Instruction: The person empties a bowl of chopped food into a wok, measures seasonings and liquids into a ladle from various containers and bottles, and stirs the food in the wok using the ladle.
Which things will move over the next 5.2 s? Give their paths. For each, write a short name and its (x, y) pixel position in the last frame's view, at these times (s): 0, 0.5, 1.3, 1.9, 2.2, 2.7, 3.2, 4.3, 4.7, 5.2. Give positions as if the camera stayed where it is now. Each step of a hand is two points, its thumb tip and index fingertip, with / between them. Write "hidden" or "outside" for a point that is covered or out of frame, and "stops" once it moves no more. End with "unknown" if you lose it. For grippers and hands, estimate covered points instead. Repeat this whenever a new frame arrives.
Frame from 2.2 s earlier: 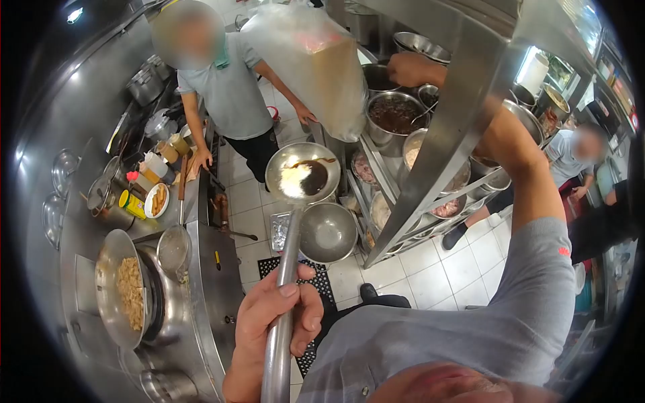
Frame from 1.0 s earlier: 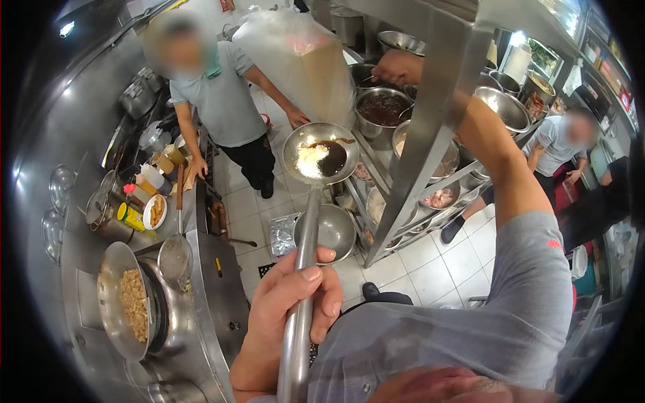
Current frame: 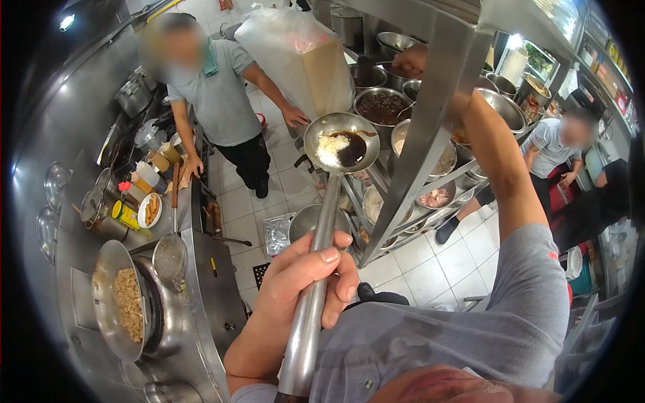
long steel ladle with wooden grip: (328, 214) (330, 214) (329, 218) (344, 201) (332, 235) (223, 304) (124, 302) (118, 271) (108, 266) (106, 262)
small metal sauce spoon: (379, 64) (381, 61) (401, 68) (393, 99) (374, 67) hidden hidden hidden hidden hidden
left hand: (326, 253)/(350, 242) (333, 253)/(355, 240) (331, 258)/(355, 245) (330, 240)/(368, 223) (330, 288)/(352, 262) (230, 304)/(229, 290) (191, 332)/(192, 320) (147, 300)/(149, 308) (149, 311)/(150, 319) (148, 311)/(149, 318)
right hand: (396, 59)/(399, 68) (398, 58)/(405, 70) (406, 60)/(408, 64) (426, 97)/(424, 84) (425, 58)/(423, 54) (322, 313)/(308, 312) (155, 321)/(148, 307) (133, 253)/(124, 261) (121, 261)/(112, 259) (120, 258)/(113, 254)

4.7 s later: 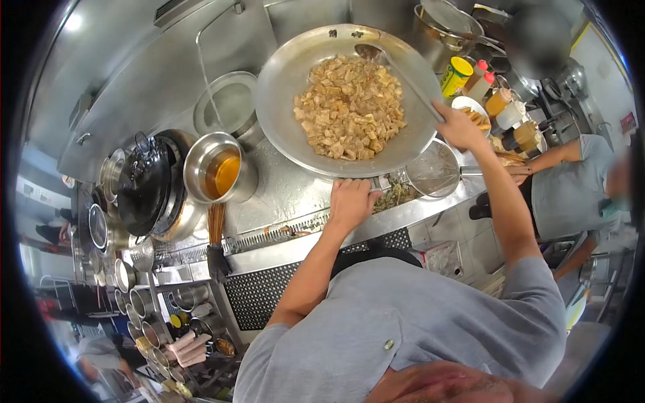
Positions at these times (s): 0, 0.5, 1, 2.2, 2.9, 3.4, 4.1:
long steel ladle with wooden grip: (418, 93) (426, 92) (392, 152) (348, 41) (216, 134) (213, 135) (208, 123)
left hand: (380, 194)/(367, 193) (380, 193)/(367, 192) (378, 194)/(367, 192) (343, 210)/(334, 195) (265, 298)/(267, 301) (255, 296)/(256, 297) (256, 296)/(258, 299)
right hand: (439, 127)/(432, 102) (447, 132)/(443, 107) (422, 174)/(400, 166) (368, 74)/(360, 65) (223, 130)/(225, 139) (220, 130)/(219, 140) (212, 116)/(210, 128)

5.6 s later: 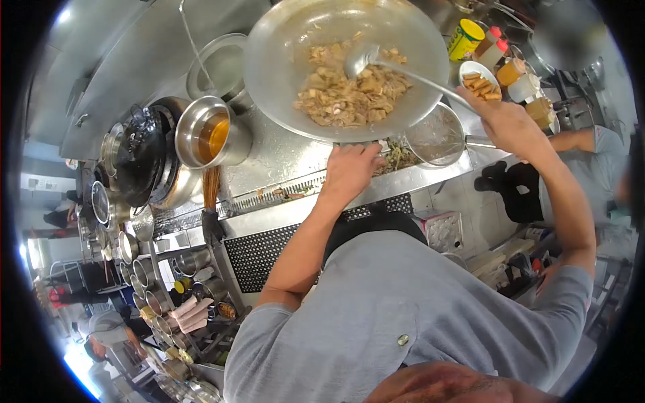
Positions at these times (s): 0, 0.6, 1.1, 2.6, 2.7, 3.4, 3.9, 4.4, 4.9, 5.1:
long steel ladle with wooden grip: (428, 83) (410, 106) (388, 81) (400, 102) (410, 85) (376, 50) (445, 90) (441, 120) (398, 114) (428, 94)
left hand: (381, 162)/(377, 150) (380, 159)/(370, 154) (380, 159)/(370, 154) (380, 159)/(370, 153) (380, 160)/(371, 154) stops
right hand: (491, 123)/(464, 91) (448, 153)/(439, 122) (407, 109)/(403, 102) (410, 136)/(396, 125) (421, 135)/(414, 111) (387, 75)/(384, 60) (502, 134)/(476, 103) (487, 163)/(473, 133) (445, 160)/(436, 132) (444, 165)/(449, 134)

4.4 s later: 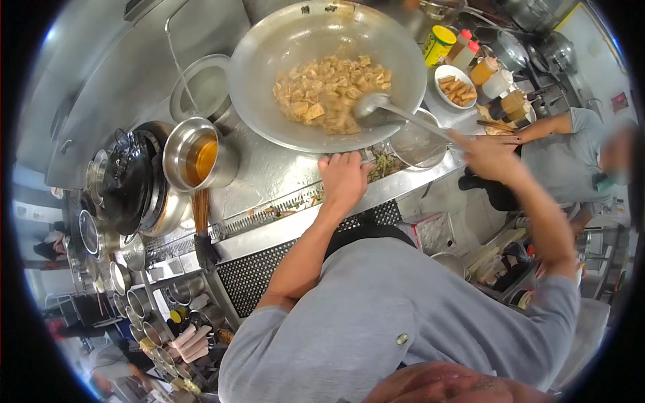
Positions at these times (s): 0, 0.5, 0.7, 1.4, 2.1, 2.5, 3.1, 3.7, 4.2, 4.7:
long steel ladle with wooden grip: (423, 123) (383, 121) (409, 99) (389, 124) stops
left hand: (369, 165)/(359, 165) (366, 166)/(357, 165) (369, 166)/(359, 165) (389, 240)/(396, 229) (377, 345)/(380, 338) (348, 338)/(349, 330) (302, 299)/(299, 290) (184, 132)/(189, 130) (192, 93)/(195, 91) (174, 110)/(175, 110)
right hand: (471, 156)/(456, 130) (432, 158)/(421, 134) (432, 163)/(433, 134) (365, 326)/(367, 325) (328, 355)/(329, 351) (315, 345)/(315, 345) (378, 312)/(381, 311) (150, 177)/(141, 170) (197, 90)/(197, 88) (210, 138)/(211, 136)

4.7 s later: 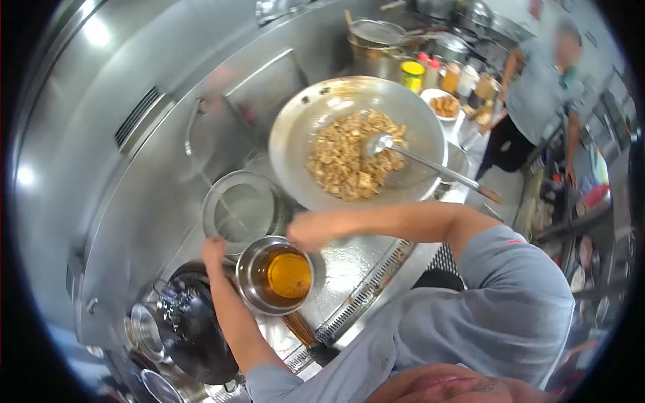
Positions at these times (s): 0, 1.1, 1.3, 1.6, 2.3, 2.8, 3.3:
long steel ladle with wooden grip: (428, 164) (282, 157) (268, 209) (274, 226) (271, 213) (355, 149) (383, 159)
left hand: (221, 240)/(220, 240) (363, 337)/(355, 335) (366, 349)/(359, 349) (367, 357)/(363, 357) (346, 338)/(346, 342) (347, 322)/(345, 328) (374, 292)/(370, 294)
right hand: (304, 246)/(302, 244) (301, 188)/(305, 187) (272, 220)/(274, 222) (275, 239)/(273, 247) (276, 220)/(272, 230) (385, 163)/(372, 167) (435, 160)/(406, 153)

